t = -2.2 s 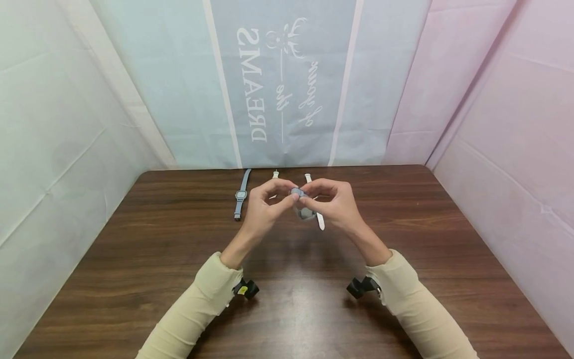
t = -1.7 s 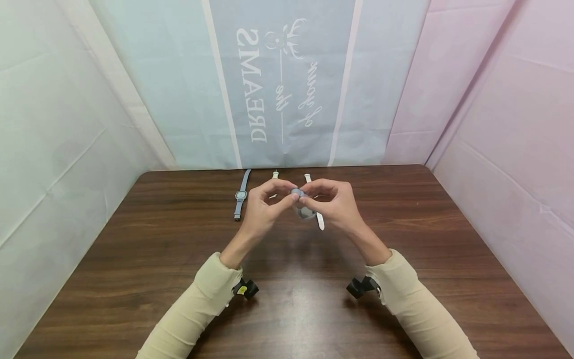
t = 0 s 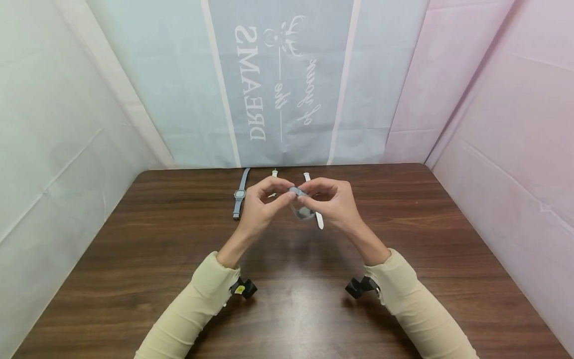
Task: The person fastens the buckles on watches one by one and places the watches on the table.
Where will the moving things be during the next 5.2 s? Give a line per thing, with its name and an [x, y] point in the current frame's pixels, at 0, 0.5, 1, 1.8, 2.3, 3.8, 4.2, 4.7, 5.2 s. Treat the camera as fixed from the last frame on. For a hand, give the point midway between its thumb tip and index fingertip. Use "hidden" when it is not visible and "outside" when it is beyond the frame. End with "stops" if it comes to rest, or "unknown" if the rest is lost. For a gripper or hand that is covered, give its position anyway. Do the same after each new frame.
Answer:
gray-blue wristwatch: [302, 205] [303, 206] [303, 205] [305, 204] [304, 203] [302, 200] [297, 200] [303, 192] [298, 186]
right hand: [303, 194] [303, 196] [304, 195] [303, 196] [304, 194] [311, 189] [307, 191] [315, 181] [311, 189]

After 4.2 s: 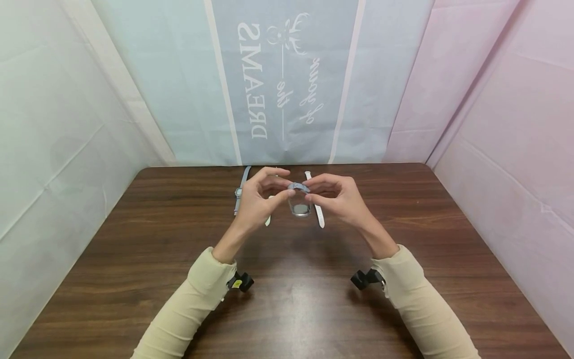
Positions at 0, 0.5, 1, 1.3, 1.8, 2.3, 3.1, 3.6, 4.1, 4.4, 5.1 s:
gray-blue wristwatch: [300, 201] [306, 194] [301, 188] [303, 185] [329, 178] [346, 185] [349, 189] [348, 190] [343, 185] stops
left hand: [295, 183] [305, 196] [301, 190] [302, 186] [328, 179] [345, 185] [350, 190] [348, 187] [323, 181] [321, 189] [315, 186]
right hand: [310, 192] [318, 182] [314, 189] [316, 188] [339, 181] [356, 186] [361, 190] [362, 187] [348, 184] [339, 188] [336, 189]

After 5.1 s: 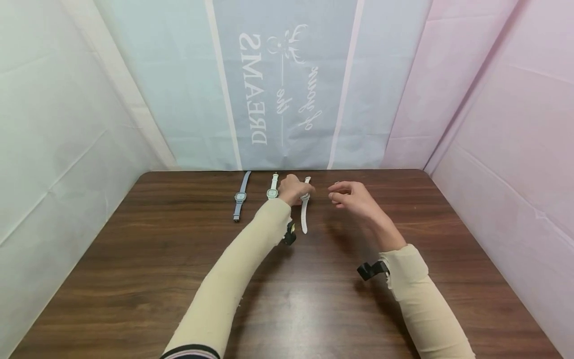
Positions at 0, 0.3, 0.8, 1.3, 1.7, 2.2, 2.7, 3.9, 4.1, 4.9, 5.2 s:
white wristwatch: [305, 197] [304, 191] [304, 189] [303, 184] [303, 186] [303, 195] [301, 209] [293, 207] [292, 207] [295, 209] [297, 209]
left hand: [313, 190] [309, 185] [310, 184] [303, 181] [299, 187] [304, 197] [307, 202] [293, 191] stops
right hand: [333, 193] [331, 193] [323, 195] [317, 200] [320, 185] [320, 186] [313, 200] [311, 189] [313, 184] [304, 200] [303, 201]

